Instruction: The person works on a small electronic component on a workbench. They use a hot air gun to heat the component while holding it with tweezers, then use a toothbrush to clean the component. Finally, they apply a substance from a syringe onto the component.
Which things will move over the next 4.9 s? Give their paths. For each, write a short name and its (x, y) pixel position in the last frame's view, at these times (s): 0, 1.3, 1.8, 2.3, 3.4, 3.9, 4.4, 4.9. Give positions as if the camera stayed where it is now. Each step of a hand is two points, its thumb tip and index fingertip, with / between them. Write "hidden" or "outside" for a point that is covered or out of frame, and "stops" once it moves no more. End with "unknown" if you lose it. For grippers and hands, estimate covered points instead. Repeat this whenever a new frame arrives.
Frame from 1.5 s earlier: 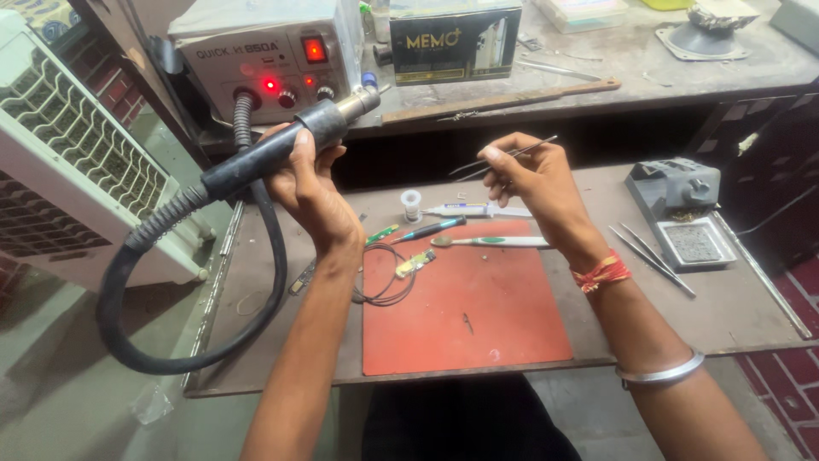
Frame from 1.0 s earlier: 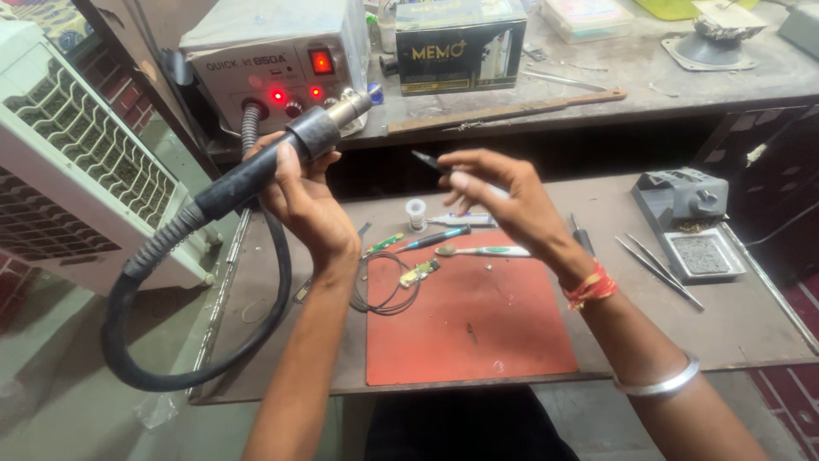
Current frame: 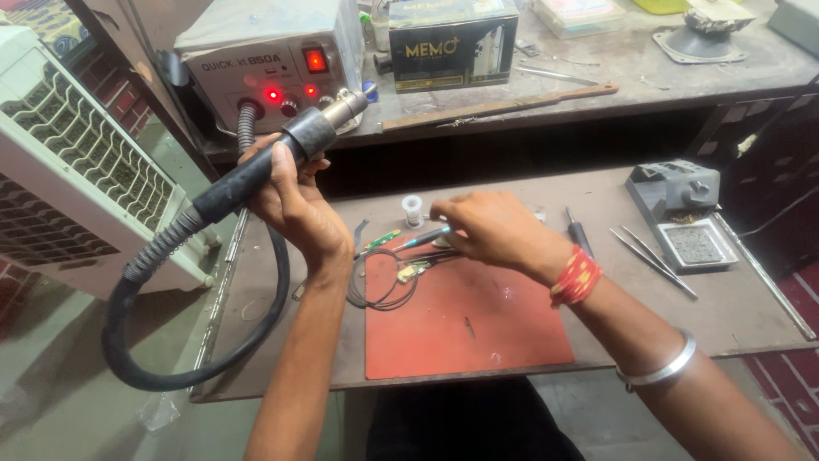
black hot air gun with hose: (275, 159) (199, 91) (177, 74) (176, 56) (155, 64) stops
left hand: (277, 152)/(274, 139) (256, 149)/(257, 134) (204, 122)/(180, 104) (184, 99)/(148, 60) (172, 96)/(136, 69) (175, 89)/(140, 64) (174, 92)/(139, 66) (177, 84)/(161, 78)
right hand: (443, 238)/(435, 218) (207, 75)/(224, 96) (181, 52)/(207, 75) (196, 50)/(208, 33) (196, 84)/(171, 29) (206, 82)/(186, 27) (251, 75)/(235, 13) (282, 87)/(268, 15)

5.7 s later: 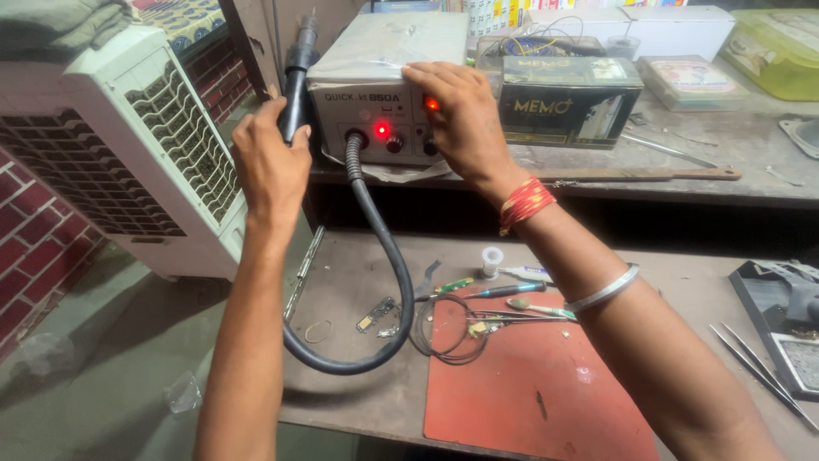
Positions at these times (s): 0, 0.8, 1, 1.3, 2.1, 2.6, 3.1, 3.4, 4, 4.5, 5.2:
black hot air gun with hose: (296, 96) (307, 113) stops
small circuit board: (564, 184) (564, 184) (564, 184) (564, 184) (564, 184) (564, 184) (564, 184) (567, 188) (566, 196) (579, 211) (595, 237)
left hand: (306, 133)/(280, 106) (426, 139)/(402, 96) (435, 143)/(425, 105) (439, 149)/(431, 113) (537, 200)/(538, 163) (560, 208)/(563, 184) (557, 194)/(560, 191) (551, 194)/(561, 190) (557, 202)/(565, 198) (572, 228)/(582, 220) (581, 250)/(592, 240)
right hand: (430, 110)/(407, 70) (430, 110)/(410, 71) (433, 113)/(411, 75) (441, 113)/(413, 75) (533, 167)/(527, 134) (587, 188)/(587, 167) (592, 188)/(589, 169) (592, 183)/(585, 162) (593, 184)/(583, 176) (628, 188)/(603, 192) (627, 230)/(609, 246)

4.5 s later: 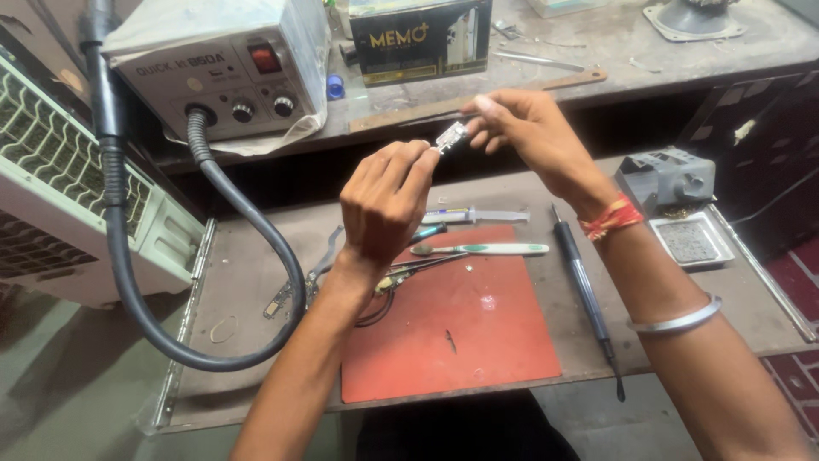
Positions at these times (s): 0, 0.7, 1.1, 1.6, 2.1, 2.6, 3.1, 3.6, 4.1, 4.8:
small circuit board: (450, 137) (465, 162) (470, 168) (459, 180) (453, 186) (449, 191) (442, 202) (445, 214) stops
left hand: (424, 159)/(429, 149) (435, 181)/(438, 169) (448, 186)/(447, 173) (435, 200)/(435, 182) (428, 204)/(430, 190) (425, 210)/(424, 198) (417, 205)/(421, 199) (419, 211)/(428, 197) (430, 216)/(437, 208) (432, 218)/(437, 209)
right hand: (481, 101)/(464, 112) (478, 149)/(469, 169) (480, 153)/(471, 169) (467, 164)/(460, 176) (459, 170)/(454, 185) (454, 173)/(450, 192) (447, 186)/(443, 201) (448, 199)/(446, 213) (452, 202)/(450, 215) (450, 206)/(447, 215)

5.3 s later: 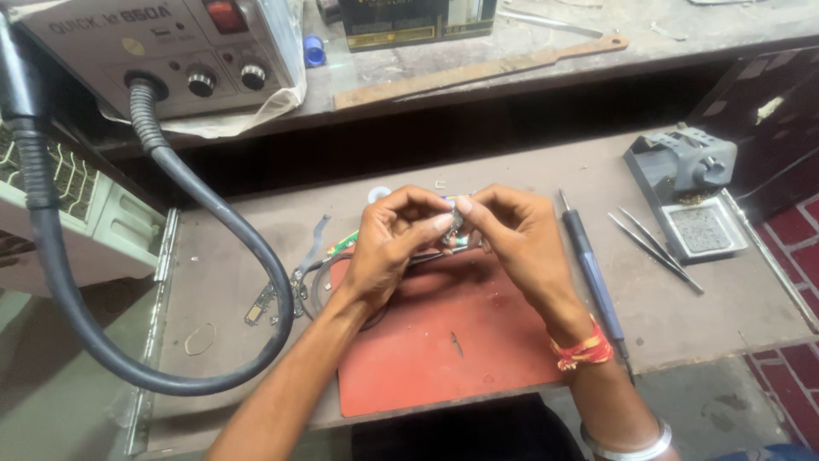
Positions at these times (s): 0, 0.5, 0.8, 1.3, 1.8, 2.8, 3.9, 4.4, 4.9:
small circuit board: (454, 222) (457, 219) (444, 201) (429, 199) (441, 203) (431, 204) (412, 191) (399, 184) (400, 183)
white and green toothbrush: (480, 242) (480, 242) (480, 242) (480, 242) (480, 242) (480, 242) (481, 225) (474, 199) (455, 205)
left hand: (443, 221)/(448, 210) (446, 218)/(450, 206) (436, 209)/(442, 182) (420, 198)/(423, 181) (436, 206)/(437, 185) (423, 202)/(425, 184) (407, 191)/(402, 177) (392, 183)/(385, 176) (392, 185)/(383, 185)
right hand: (462, 205)/(457, 218) (467, 202)/(461, 214) (492, 185)/(476, 194) (486, 205)/(483, 181) (487, 214)/(467, 189) (482, 212)/(481, 196) (484, 231)/(486, 218) (474, 212)/(471, 183) (452, 213)/(446, 186)

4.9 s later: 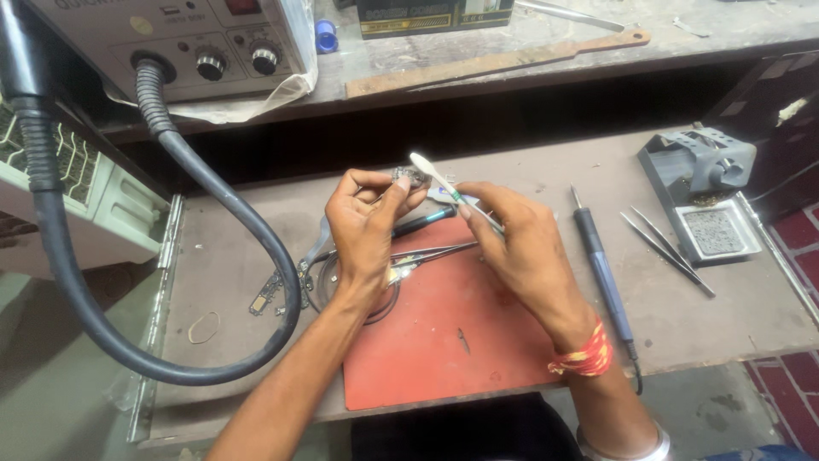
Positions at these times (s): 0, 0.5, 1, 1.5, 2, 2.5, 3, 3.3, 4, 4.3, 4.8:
small circuit board: (409, 178) (421, 188) (414, 186) (421, 182) (416, 181) (425, 181) (424, 180) (435, 187) (432, 184) stops
left hand: (402, 180)/(392, 179) (416, 187)/(412, 178) (414, 183)/(406, 176) (417, 183)/(408, 178) (415, 183)/(405, 177) (423, 185)/(414, 170) (424, 187)/(423, 173) (432, 192)/(430, 178) (431, 189)/(429, 179) stops
right hand: (464, 210)/(458, 182) (462, 214)/(460, 190) (459, 220)/(459, 200) (463, 213)/(464, 191) (463, 214)/(464, 194) (466, 212)/(467, 193) (466, 209)/(469, 186) stops

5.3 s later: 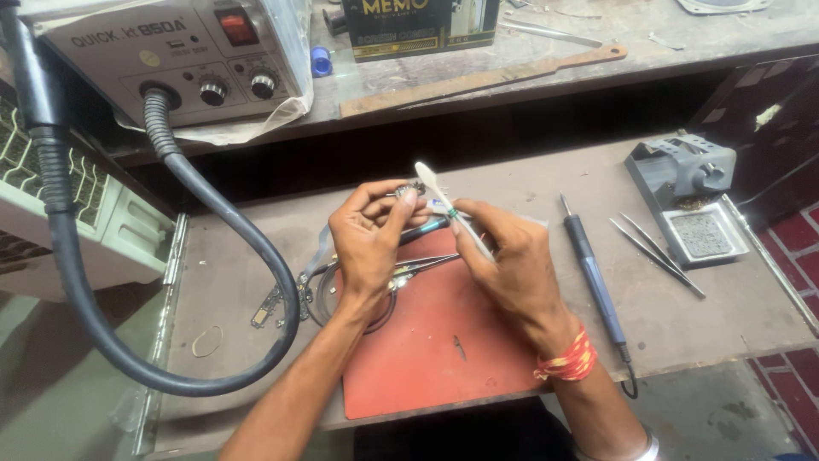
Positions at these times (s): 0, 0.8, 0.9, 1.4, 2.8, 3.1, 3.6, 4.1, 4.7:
white and green toothbrush: (457, 218) (460, 214) (460, 215) (454, 218) (457, 214) (451, 218) (457, 215) (478, 214) (466, 244)
left hand: (412, 194)/(411, 184) (416, 202)/(416, 189) (411, 198)/(409, 183) (415, 201)/(415, 186) (416, 201)/(416, 186) (411, 198)/(410, 183) (414, 198)/(413, 182) (391, 192)/(396, 181) (401, 192)/(400, 180)
right hand: (458, 226)/(458, 200) (460, 223)/(460, 195) (459, 226)/(459, 199) (454, 226)/(453, 200) (455, 222)/(454, 196) (453, 228)/(451, 201) (456, 222)/(455, 197) (475, 216)/(464, 207) (458, 236)/(449, 217)

